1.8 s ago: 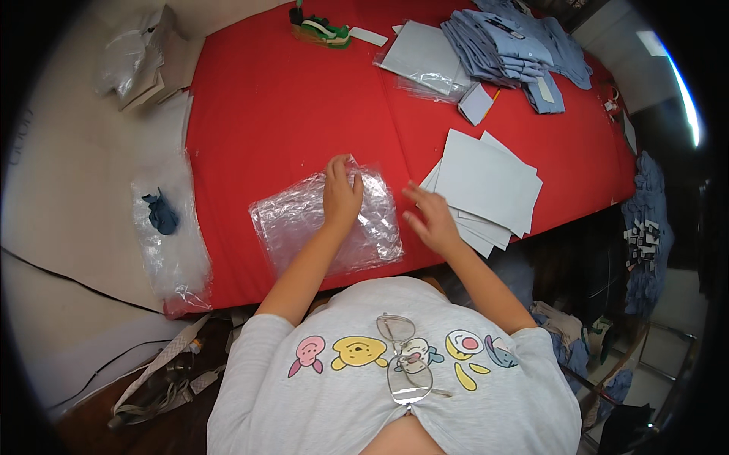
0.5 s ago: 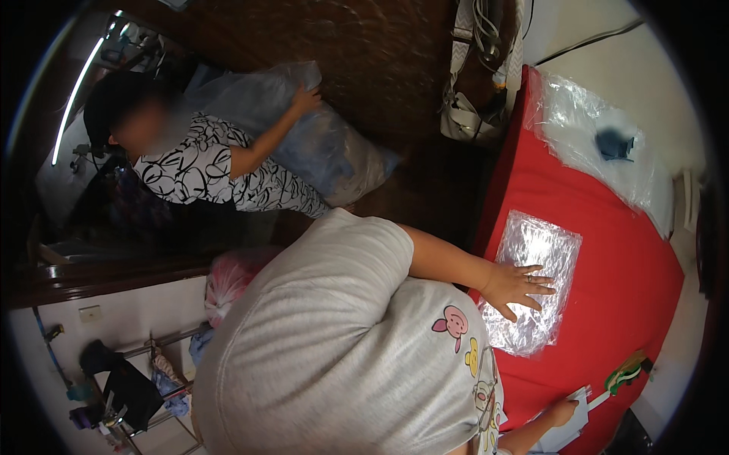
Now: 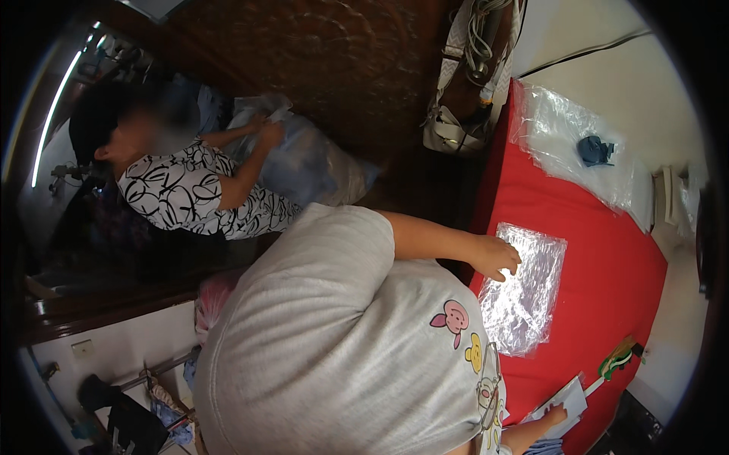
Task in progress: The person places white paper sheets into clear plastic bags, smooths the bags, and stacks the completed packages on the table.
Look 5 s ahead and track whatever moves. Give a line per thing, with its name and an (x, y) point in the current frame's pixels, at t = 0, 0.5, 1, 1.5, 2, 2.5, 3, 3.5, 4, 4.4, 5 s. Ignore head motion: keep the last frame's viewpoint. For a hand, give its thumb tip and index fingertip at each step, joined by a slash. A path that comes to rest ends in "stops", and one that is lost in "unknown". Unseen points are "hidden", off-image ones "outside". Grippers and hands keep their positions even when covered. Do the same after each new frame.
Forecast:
white paper sheet: (566, 404) (611, 393) (508, 323) (518, 298) (524, 279) (524, 279) (524, 279) (524, 279) (524, 279) (524, 279) (512, 279)
clear plastic bag: (563, 406) (607, 392) (507, 322) (521, 301) (516, 282) (512, 286) (512, 286) (510, 288) (515, 291) (512, 293) (521, 293)
left hand: (500, 280)/(511, 273) (486, 252)/(494, 245) (539, 250)/(532, 276) (517, 278)/(544, 264) (503, 280)/(532, 270) (500, 280)/(528, 272) stops
right hand: (563, 401)/(560, 402) (591, 398)/(593, 397) (515, 374)/(520, 365) (520, 344)/(529, 339) (509, 367)/(517, 367) (484, 340)/(488, 344) (492, 337)/(494, 344) (486, 353)/(481, 357) (515, 345)/(512, 357) (501, 401)/(502, 393) (509, 331)/(504, 329)

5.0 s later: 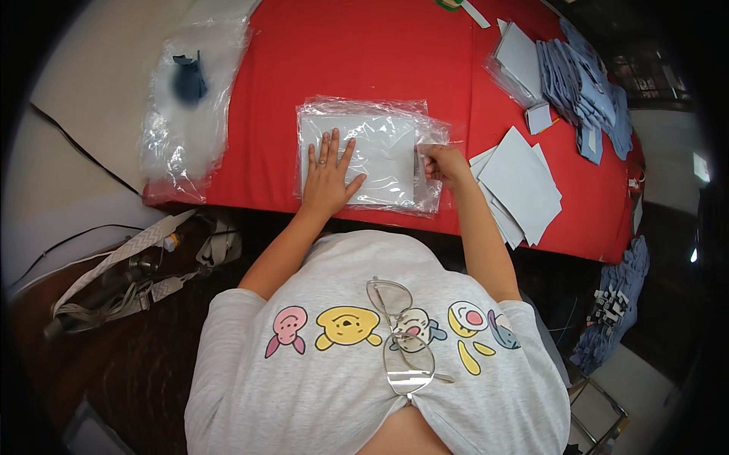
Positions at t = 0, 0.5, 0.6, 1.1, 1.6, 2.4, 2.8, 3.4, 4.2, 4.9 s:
white paper sheet: (358, 159) (459, 161) (513, 163) (522, 183) stops
white paper sheet: (518, 57) (518, 57) (518, 57) (518, 57) (518, 57) (518, 57) (518, 57) (518, 57) (407, 96) (431, 161)
clear plastic bag: (515, 64) (515, 64) (515, 64) (515, 64) (515, 64) (515, 64) (515, 64) (515, 64) (418, 100) (440, 162)
left hand: (363, 175)/(351, 138) (352, 176)/(341, 139) (352, 177)/(343, 140) (415, 190)/(426, 155) (414, 189)/(423, 157) (411, 163)/(420, 140) (420, 173)/(443, 159) (423, 181)/(433, 146) (310, 110)/(324, 102) (324, 107)/(342, 104)
right hand: (420, 147)/(418, 149) (505, 164)/(500, 170) (547, 188)/(540, 189) (454, 178)/(463, 174) (420, 184)/(435, 162) (414, 198)/(426, 172) (399, 206)/(417, 178) (492, 94)/(498, 85) (469, 152)/(456, 143) (499, 180)/(492, 194)

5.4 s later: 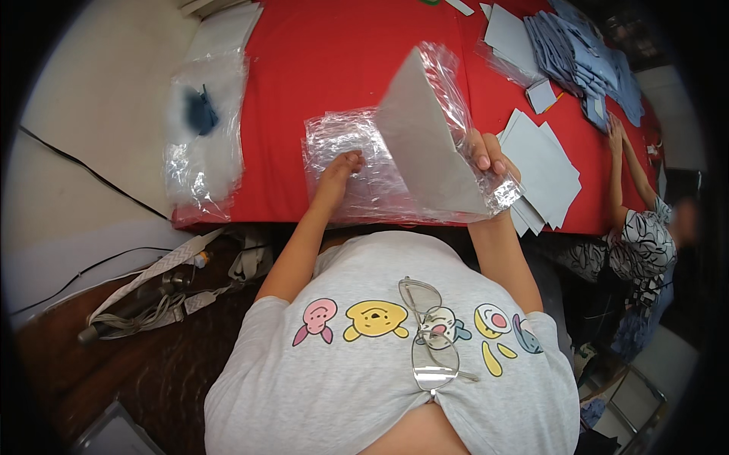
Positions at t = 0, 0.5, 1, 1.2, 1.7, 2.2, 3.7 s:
white paper sheet: (427, 142) (370, 164) (373, 168) (378, 167) (378, 167) (378, 167) (543, 167)
clear plastic bag: (439, 139) (382, 164) (382, 169) (385, 167) (392, 171) (393, 172) (396, 159)
left hand: (361, 166)/(359, 151) (329, 187)/(299, 164) (394, 176)/(383, 141) (398, 175)/(390, 139) unknown
right hand: (495, 155)/(503, 176) (486, 184)/(486, 166) (440, 189)/(448, 188) (451, 185)/(456, 188) (478, 174)/(489, 170) (506, 153)/(499, 156) (583, 191)/(574, 193)

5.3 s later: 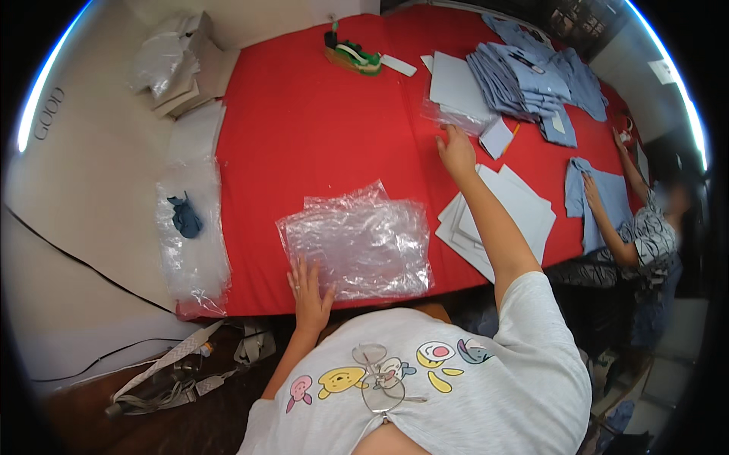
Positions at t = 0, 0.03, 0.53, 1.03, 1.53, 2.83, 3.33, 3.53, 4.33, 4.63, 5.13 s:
white paper sheet: (458, 84) (458, 84) (422, 76) (374, 224) (361, 237) (361, 237) (361, 237) (363, 236) (369, 231) (465, 213) (511, 212)
clear plastic bag: (457, 92) (456, 91) (429, 85) (381, 226) (368, 240) (381, 234) (373, 235) stops
left hand: (335, 284)/(316, 256) (334, 286)/(314, 260) (315, 282)/(302, 267) (292, 246)/(310, 243) (317, 282)/(310, 277) unknown
right hand: (437, 137)/(443, 127) (435, 132)/(441, 121) (433, 108)/(429, 102) (423, 269)/(428, 266) (415, 257)/(431, 243) (471, 195)/(472, 199) (434, 209)/(427, 210) (413, 223)/(422, 229) (418, 217)/(416, 222) (511, 203)/(507, 204) (460, 227)/(469, 238)

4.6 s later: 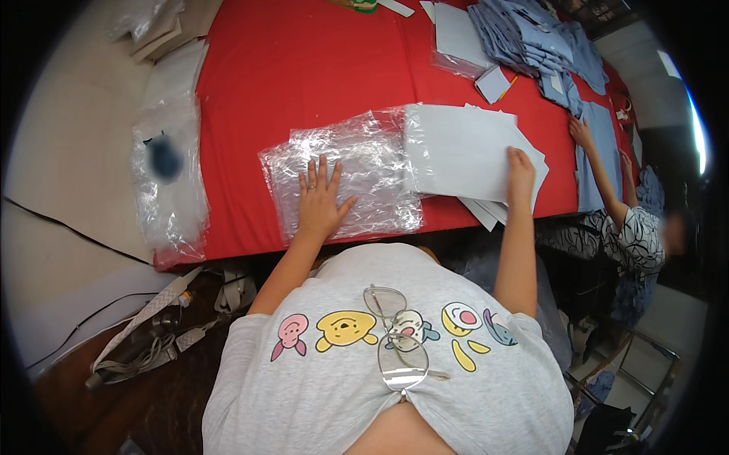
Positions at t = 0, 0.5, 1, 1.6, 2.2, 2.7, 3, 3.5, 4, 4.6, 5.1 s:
stack of empty clear plastic bags: (342, 182) (342, 182) (342, 182) (342, 182) (340, 189) (341, 188) (344, 182) (350, 174) (345, 180) (333, 187) (303, 185)
white paper sheet: (461, 152) (505, 160) stops
clear plastic bag: (359, 159) (359, 159) (359, 160) (356, 162) (341, 176) (342, 182) hidden hidden hidden hidden hidden
left hand: (357, 196)/(340, 162) (353, 197)/(333, 162) (412, 191)/(415, 153) (390, 194)/(387, 157) (288, 186)/(263, 173) (285, 192)/(269, 183) (299, 182)/(272, 182) (331, 198)/(299, 190) (316, 197)/(303, 200) (320, 207)/(309, 198) (306, 228)/(290, 217)
right hand: (509, 149)/(504, 150) (455, 167)/(463, 180) (430, 183)/(433, 164) (394, 178)/(404, 142) (418, 133)/(422, 129) (423, 147)/(421, 149) (431, 159)/(435, 161) (410, 170)/(425, 149) (389, 168)/(388, 157) (364, 159)/(357, 150) (365, 144)/(355, 131)

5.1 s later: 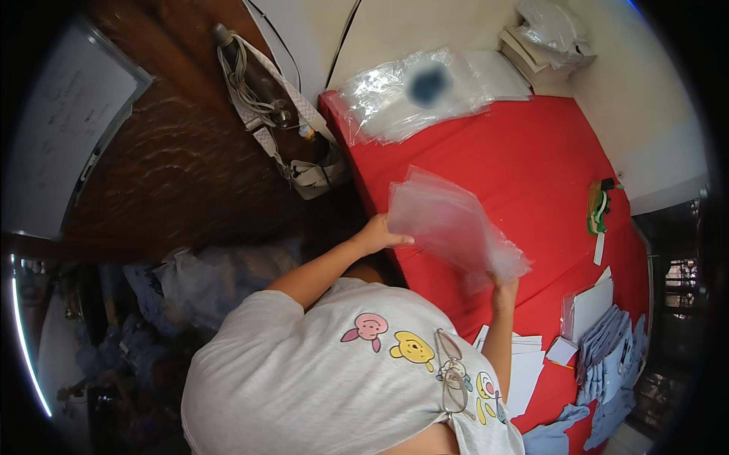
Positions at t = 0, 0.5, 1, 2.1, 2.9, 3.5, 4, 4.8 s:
stack of empty clear plastic bags: (453, 227) (412, 140) (387, 106) (378, 108) (401, 99) (421, 98) stops
roll of dark blue fabric strip: (428, 85) (428, 85) (448, 87) hidden (424, 79) (421, 90) stops
stack of bagged white sheets: (589, 308) (589, 308) (589, 308) (589, 308) (589, 308) (589, 308) (589, 308) (576, 237)
left hand: (414, 240)/(417, 221) (365, 170)/(369, 168) (359, 124)/(360, 123) (354, 128)/(336, 122) (394, 119)/(365, 103) (391, 146)/(379, 104) (430, 198)/(441, 166) (446, 215)/(454, 196)
right hand: (492, 267)/(499, 255) (463, 138)/(464, 131) (426, 98)/(426, 89) (399, 105)/(402, 92) (419, 98)/(420, 75) (476, 232)/(489, 213) (542, 313)/(559, 307) (555, 304)/(565, 289)

